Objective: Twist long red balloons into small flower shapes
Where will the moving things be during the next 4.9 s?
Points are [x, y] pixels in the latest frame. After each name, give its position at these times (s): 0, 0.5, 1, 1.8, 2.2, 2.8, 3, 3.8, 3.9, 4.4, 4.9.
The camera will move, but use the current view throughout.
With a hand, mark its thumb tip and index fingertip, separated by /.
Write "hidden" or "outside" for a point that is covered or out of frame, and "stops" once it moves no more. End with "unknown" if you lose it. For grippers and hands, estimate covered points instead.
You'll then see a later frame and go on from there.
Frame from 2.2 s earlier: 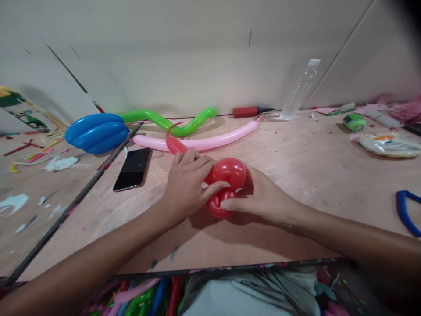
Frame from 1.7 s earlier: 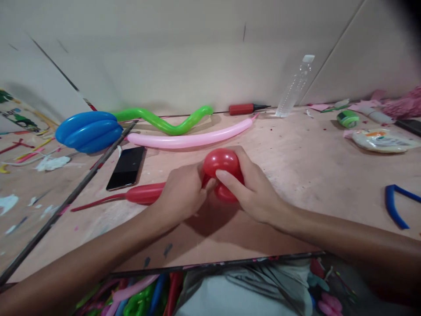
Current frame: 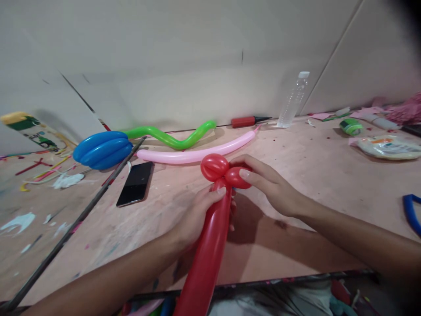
long red balloon: [216, 219] [224, 227] [224, 237] [225, 237] [227, 237] [205, 183] [214, 187] [219, 192] [220, 193] [221, 195] [231, 207]
left hand: [228, 186]/[233, 196] [239, 195]/[242, 197] [244, 203]/[242, 200] [242, 203]/[243, 203] [244, 207]/[245, 213] [187, 154]/[196, 163] [213, 168]/[214, 175] [224, 175]/[220, 186] [225, 176]/[221, 186] [217, 173]/[219, 181] [224, 179]/[226, 185]
right hand: [237, 172]/[225, 167] [236, 186]/[226, 168] [232, 191]/[229, 181] [241, 165]/[232, 173] [236, 175]/[224, 176] [223, 195]/[224, 194] [231, 189]/[220, 197] [219, 198]/[231, 214] [218, 199]/[233, 213] [220, 197]/[224, 210] [221, 195]/[227, 216]

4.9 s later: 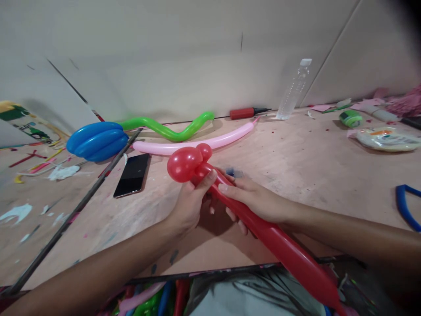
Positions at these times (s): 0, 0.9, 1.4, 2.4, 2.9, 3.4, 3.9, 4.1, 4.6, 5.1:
long red balloon: [227, 197] [233, 204] [233, 205] [221, 184] [242, 164] [238, 153] [236, 159] [239, 166] [251, 168] [236, 153]
left hand: [220, 169]/[222, 175] [221, 172]/[225, 184] [221, 172]/[226, 183] [210, 164]/[213, 166] [235, 217]/[248, 208] [230, 182]/[212, 145] [218, 179]/[216, 160] [228, 191]/[222, 161] [235, 201]/[228, 173] [206, 171]/[203, 147]
right hand: [217, 185]/[223, 206] [216, 190]/[222, 210] [214, 191]/[213, 213] [224, 201]/[222, 193] [264, 164]/[255, 161] [260, 160]/[256, 154] [254, 166]/[254, 159] [249, 179]/[240, 156] [225, 178]/[229, 146] [251, 159]/[250, 152]

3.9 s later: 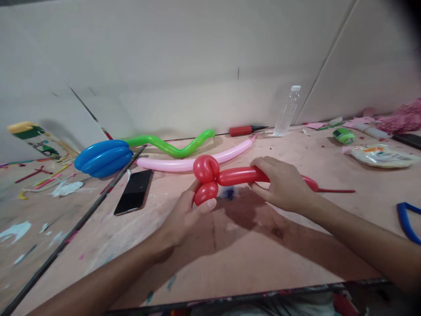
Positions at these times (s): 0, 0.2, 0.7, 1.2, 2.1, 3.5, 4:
long red balloon: [236, 176] [238, 183] [249, 186] [235, 170] [232, 190] [228, 208] [229, 204]
left hand: [218, 196]/[216, 177] [228, 209]/[221, 178] [234, 220]/[227, 190] [206, 188]/[203, 164] [223, 192]/[225, 186] [232, 202]/[224, 216] [231, 234]/[242, 207]
right hand: [253, 183]/[253, 176] [249, 196]/[239, 173] [225, 196]/[228, 165] [249, 176]/[248, 169] [232, 196]/[233, 189] [242, 193]/[237, 188] [243, 186]/[250, 187]

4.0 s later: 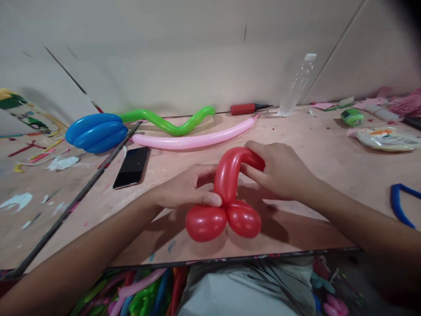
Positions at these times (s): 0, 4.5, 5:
long red balloon: [228, 180] [212, 183] [219, 171]
right hand: [243, 163]/[250, 165] [235, 178]/[233, 162] [244, 170]/[227, 151]

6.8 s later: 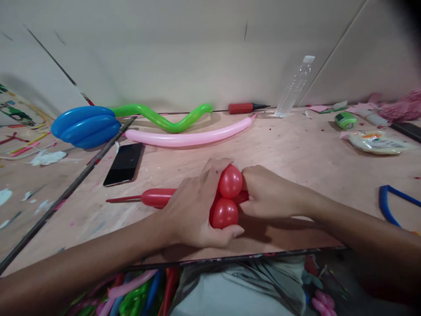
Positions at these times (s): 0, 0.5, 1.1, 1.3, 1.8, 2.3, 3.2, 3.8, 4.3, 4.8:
long red balloon: [225, 195] [228, 196] [226, 201] [213, 188] [203, 176] [209, 183] [221, 169] [216, 151] [213, 165] [217, 197]
left hand: [241, 229]/[235, 165] [234, 225]/[239, 166] [230, 234]/[240, 174] [228, 219]/[220, 144] [203, 182]/[216, 150] [220, 222]/[223, 147] [218, 188]/[219, 161] [202, 160]/[208, 148] [215, 167]/[212, 150] [211, 156]/[210, 153]
right hand: [243, 204]/[240, 206] [232, 205]/[224, 200] [223, 186]/[225, 201] [231, 177]/[220, 182] [224, 191]/[208, 182] [224, 197]/[224, 184] [228, 170]/[235, 130] [227, 185]/[222, 149] [221, 181]/[228, 164] [233, 192]/[198, 176]

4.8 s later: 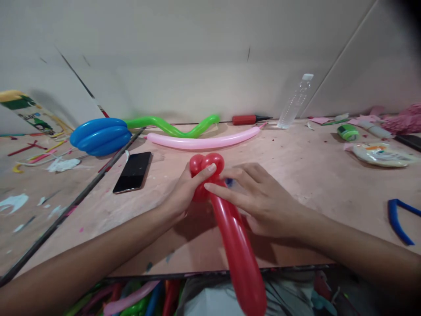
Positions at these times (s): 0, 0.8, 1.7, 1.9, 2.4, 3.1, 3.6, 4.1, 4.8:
long red balloon: [222, 206] [211, 159] [244, 167] [248, 166] [241, 162] [222, 163] [227, 180] [228, 176] [228, 180]
left hand: [217, 166]/[215, 163] [204, 165]/[215, 168] [219, 168]/[219, 157] [215, 167]/[216, 157] [219, 167]/[217, 160] [220, 167]/[219, 159] [225, 178]/[231, 170] [233, 186]/[219, 164] [232, 191]/[224, 167]
right hand: [238, 202]/[204, 186] [222, 191]/[218, 171] [226, 176]/[227, 168] [228, 176]/[227, 168] [235, 170]/[235, 166] [236, 162]/[247, 163] [228, 191]/[221, 170] [226, 183]/[229, 168] [228, 190]/[229, 178]

